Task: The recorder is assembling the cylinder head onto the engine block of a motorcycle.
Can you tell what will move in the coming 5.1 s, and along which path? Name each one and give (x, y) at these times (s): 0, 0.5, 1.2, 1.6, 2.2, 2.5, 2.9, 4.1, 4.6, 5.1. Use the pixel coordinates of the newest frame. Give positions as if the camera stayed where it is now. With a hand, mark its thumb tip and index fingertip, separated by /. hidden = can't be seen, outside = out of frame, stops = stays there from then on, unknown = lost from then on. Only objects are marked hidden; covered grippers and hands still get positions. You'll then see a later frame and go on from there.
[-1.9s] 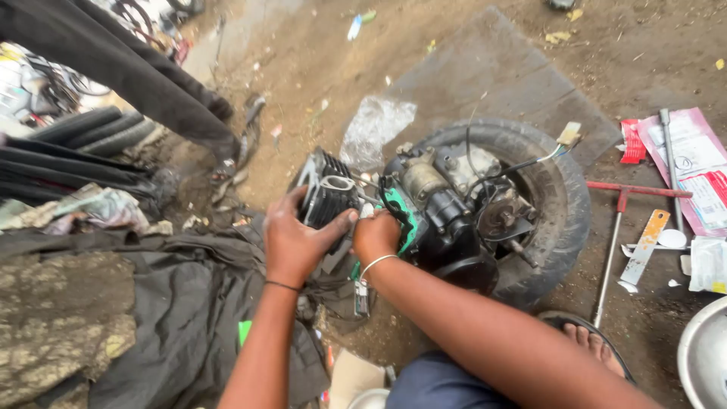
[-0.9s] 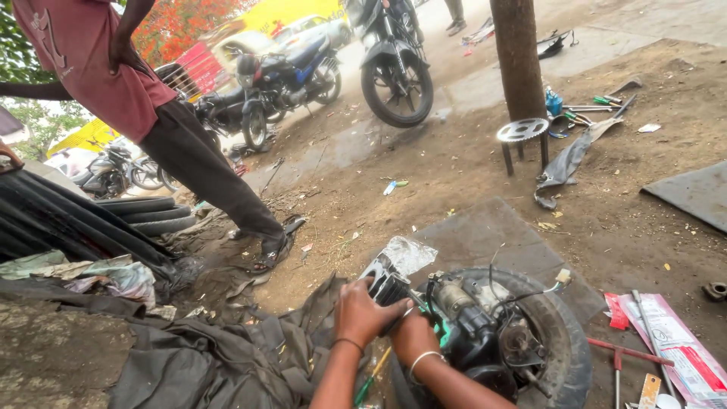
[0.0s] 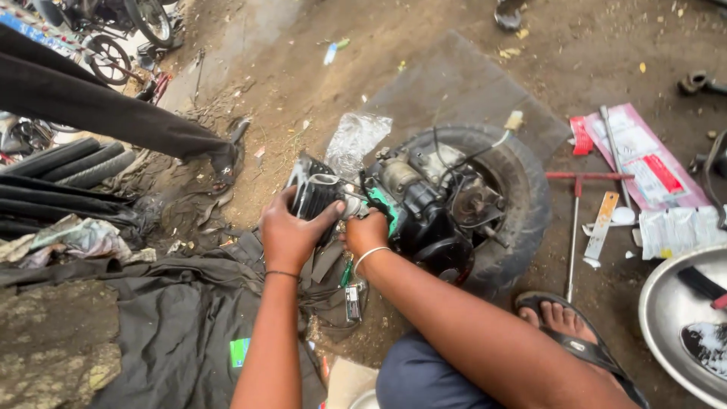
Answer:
black finned engine cylinder: (316, 192) (320, 187) (330, 183) (333, 184) (336, 181) (338, 182) (341, 186) (349, 190) stops
left hand: (341, 208)/(298, 194) (344, 208)/(303, 194) (353, 204)/(308, 186) (354, 206)/(311, 188) (356, 201)/(312, 185) (358, 204)/(316, 182) (357, 204)/(319, 184) (360, 209)/(329, 183) stops
right hand: (350, 218)/(365, 207) (359, 218)/(359, 208) (360, 215)/(362, 208) (362, 215)/(357, 212) (360, 220)/(364, 206) (362, 219)/(368, 207) (367, 214)/(366, 208) stops

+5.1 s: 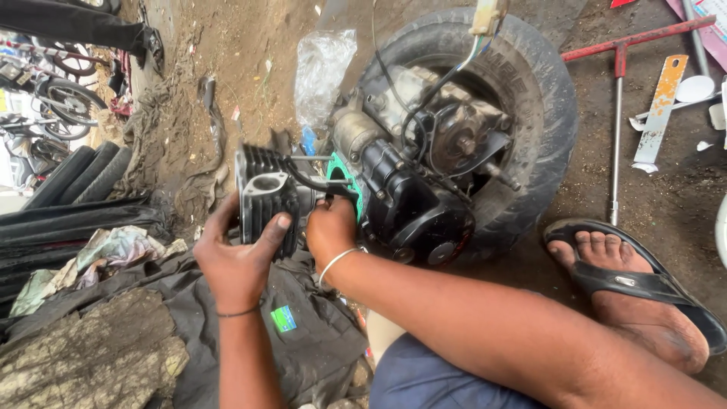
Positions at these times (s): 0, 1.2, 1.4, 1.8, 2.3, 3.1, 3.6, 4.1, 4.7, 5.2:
black finned engine cylinder: (268, 197) (272, 189) (268, 187) (260, 179) (261, 177) (269, 178) (270, 179) (267, 178) stops
left hand: (284, 217)/(241, 193) (283, 210)/(247, 182) (279, 210)/(240, 183) (291, 207)/(243, 179) (293, 198)/(242, 182) (301, 199)/(249, 182) (299, 200)/(245, 180) (294, 197)/(244, 181) (294, 197)/(242, 175) (284, 190)/(241, 171)
right hand: (321, 202)/(314, 194) (322, 194)/(311, 195) (323, 192)/(319, 206) (311, 204)/(307, 214) (317, 200)/(326, 176) (321, 198)/(330, 174) (322, 200)/(325, 180) (324, 194)/(328, 169) (315, 207)/(311, 193) (313, 206)/(303, 191)

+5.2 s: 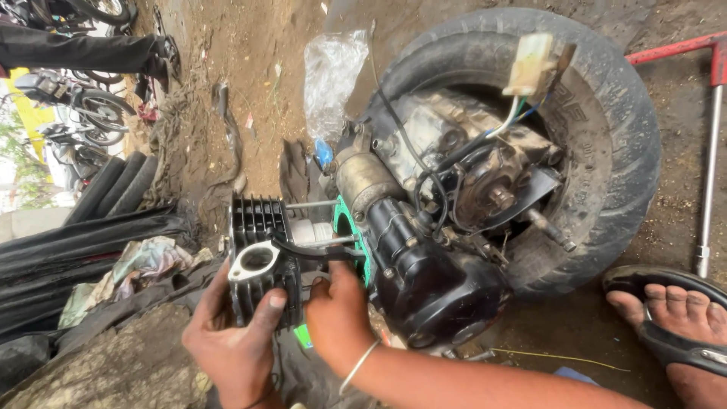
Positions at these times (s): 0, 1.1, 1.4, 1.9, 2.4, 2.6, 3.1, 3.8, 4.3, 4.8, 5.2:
black finned engine cylinder: (262, 261) (265, 264) (268, 268) (275, 268) (278, 257) (272, 261) (269, 260) (298, 260) (309, 274) (312, 254) (304, 253)
left hand: (279, 289)/(233, 258) (273, 298)/(230, 262) (280, 304)/(239, 267) (284, 298)/(241, 268) (281, 290)/(246, 254) (285, 294)/(239, 259) (277, 285)/(243, 250) (251, 283)/(297, 255) (273, 283)/(294, 259) (272, 278)/(312, 234) (245, 287)/(273, 253)
right hand: (319, 280)/(308, 261) (320, 275)/(311, 258) (321, 277)/(308, 261) (320, 276)/(312, 256) (321, 280)/(314, 255) (314, 278)/(308, 252) (320, 276)/(318, 243) (341, 252)/(332, 265) (357, 290)/(341, 279) (261, 201)/(335, 177) (265, 213)/(320, 208)

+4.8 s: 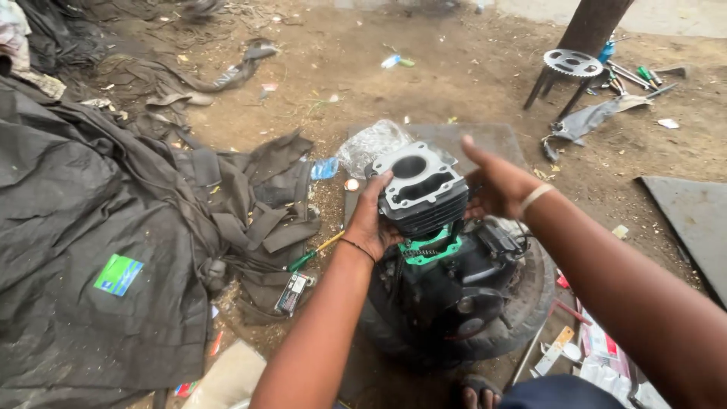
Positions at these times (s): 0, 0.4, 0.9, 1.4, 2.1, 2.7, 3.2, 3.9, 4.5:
black finned engine cylinder: (420, 191) (420, 185) (408, 185) (403, 191) (401, 187) (405, 174) (412, 179) (408, 182) (414, 185)
left hand: (387, 173)/(407, 183) (382, 155)/(414, 162) (376, 161)/(406, 163) (366, 169)/(396, 162) (361, 169)/(390, 156) (366, 158)/(398, 151) (377, 154)/(400, 165) (372, 161)/(393, 163) (382, 163)/(398, 168)
right hand: (467, 137)/(464, 174) (432, 142)/(422, 177) (433, 135)/(428, 176) (417, 154)/(420, 188) (417, 152)/(424, 191) (422, 140)/(414, 168) (427, 137)/(426, 170) (447, 224)/(449, 210) (469, 214)/(465, 210)

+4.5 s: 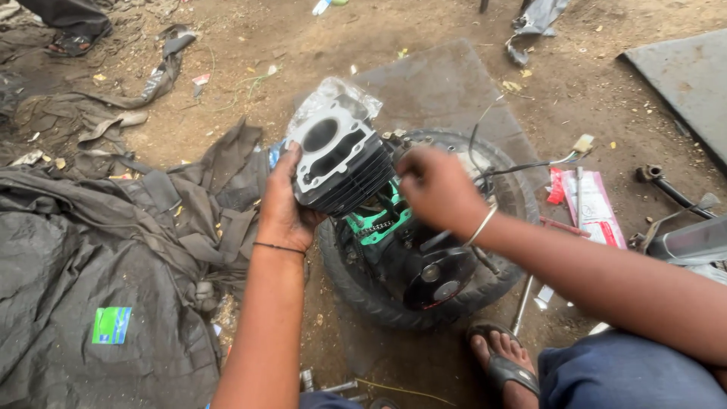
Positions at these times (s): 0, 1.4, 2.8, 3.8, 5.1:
black finned engine cylinder: (341, 160) (333, 150) (324, 129) (323, 132) (336, 142)
left hand: (295, 144)/(320, 144) (282, 130)/(311, 127) (272, 119)/(307, 115) (286, 116)/(301, 121) (299, 134)/(314, 145)
right hand: (407, 178)/(403, 175) (364, 134)/(381, 155) (333, 97)/(340, 128) (346, 87)/(340, 107) (353, 108)/(352, 130)

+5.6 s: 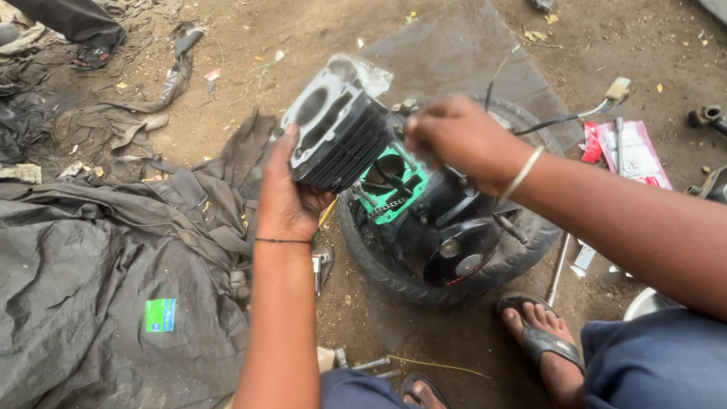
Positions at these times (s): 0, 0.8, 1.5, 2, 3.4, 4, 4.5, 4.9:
black finned engine cylinder: (335, 132) (349, 121) (339, 127) (344, 123) (340, 128) (345, 130) (347, 130) (355, 128)
right hand: (410, 116)/(414, 136) (370, 164)/(371, 180) (380, 189)/(379, 185) (386, 180)/(389, 176) (377, 225)/(379, 213) (389, 260)/(383, 246) (422, 175)/(413, 125) (422, 150)/(419, 122)

